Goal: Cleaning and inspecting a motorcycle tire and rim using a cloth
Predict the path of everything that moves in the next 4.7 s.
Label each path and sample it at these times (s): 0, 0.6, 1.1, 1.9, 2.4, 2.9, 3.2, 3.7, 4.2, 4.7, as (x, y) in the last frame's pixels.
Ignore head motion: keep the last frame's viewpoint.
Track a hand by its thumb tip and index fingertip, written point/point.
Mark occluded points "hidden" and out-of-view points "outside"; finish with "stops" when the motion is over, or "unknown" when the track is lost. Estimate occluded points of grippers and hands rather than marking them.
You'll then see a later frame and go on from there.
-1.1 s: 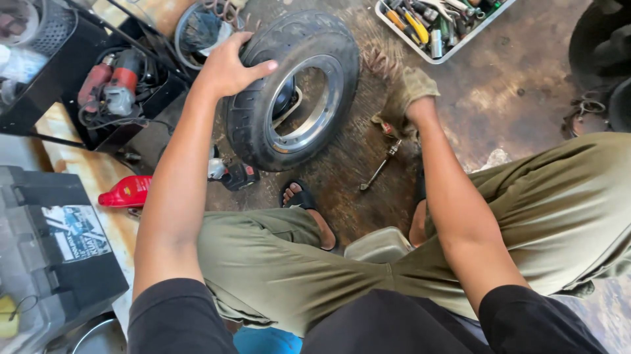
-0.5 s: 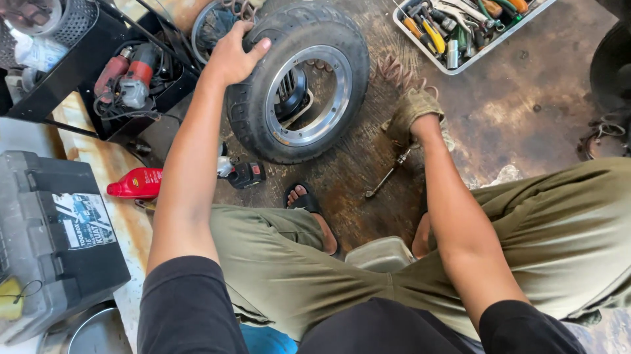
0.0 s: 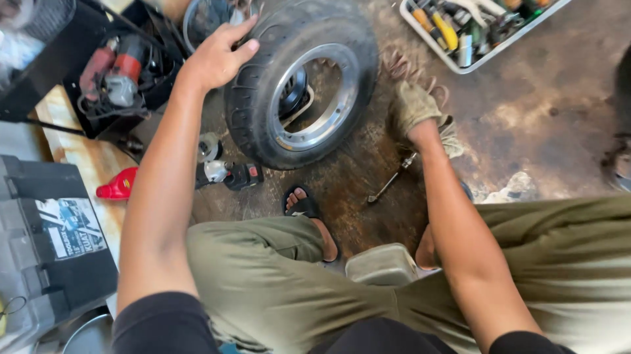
black motorcycle tire on silver rim: (301, 84) (319, 48) (323, 49) (339, 47) (346, 46) (345, 50) (336, 50) (327, 58) (313, 69) (311, 71)
dirty olive cloth: (418, 111) (337, 94) (334, 83) (339, 76) (346, 74) (345, 75) (338, 94) (343, 111) (356, 127) (368, 137)
left hand: (253, 48)/(252, 21) (291, 41)/(292, 2) (297, 78)/outside (303, 76)/(293, 6) (310, 69)/(295, 5) (304, 61)/(293, 8) (294, 46)/(292, 5) (283, 44)/(284, 2) (274, 46)/(272, 8) (276, 46)/(272, 7)
right hand: (431, 91)/(427, 84) (354, 96)/(351, 90) (343, 91)/(339, 88) (329, 89)/(325, 88) (327, 86)/(324, 88) (322, 84)/(319, 89) (317, 103)/(312, 103) (329, 108)/(325, 123) (338, 137)/(340, 139) (357, 149)/(360, 147)

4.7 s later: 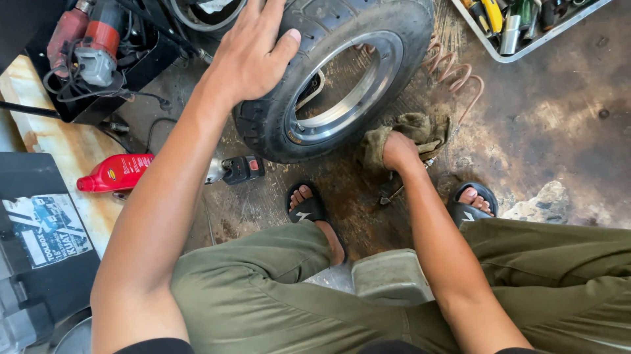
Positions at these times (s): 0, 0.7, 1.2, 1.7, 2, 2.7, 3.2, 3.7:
black motorcycle tire on silver rim: (335, 71) (355, 77) (379, 81) (373, 77) (356, 72) (369, 78) (393, 76) (395, 80)
dirty olive cloth: (389, 143) (397, 173) (397, 173) (397, 173) (397, 173) (397, 173) (397, 173) hidden
left hand: (290, 35)/outside (372, 38)/outside (403, 22)/outside (412, 28)/outside (382, 42)/outside outside/(295, 37) (385, 85)/(372, 57) (394, 149)/(388, 76)
right hand: (372, 151)/(375, 147) (385, 101)/(375, 78) (411, 91)/(387, 78) (400, 88)/(381, 73) (406, 91)/(391, 86) (367, 125)/(365, 97) (400, 125)/(389, 91) (427, 136)/(410, 97)

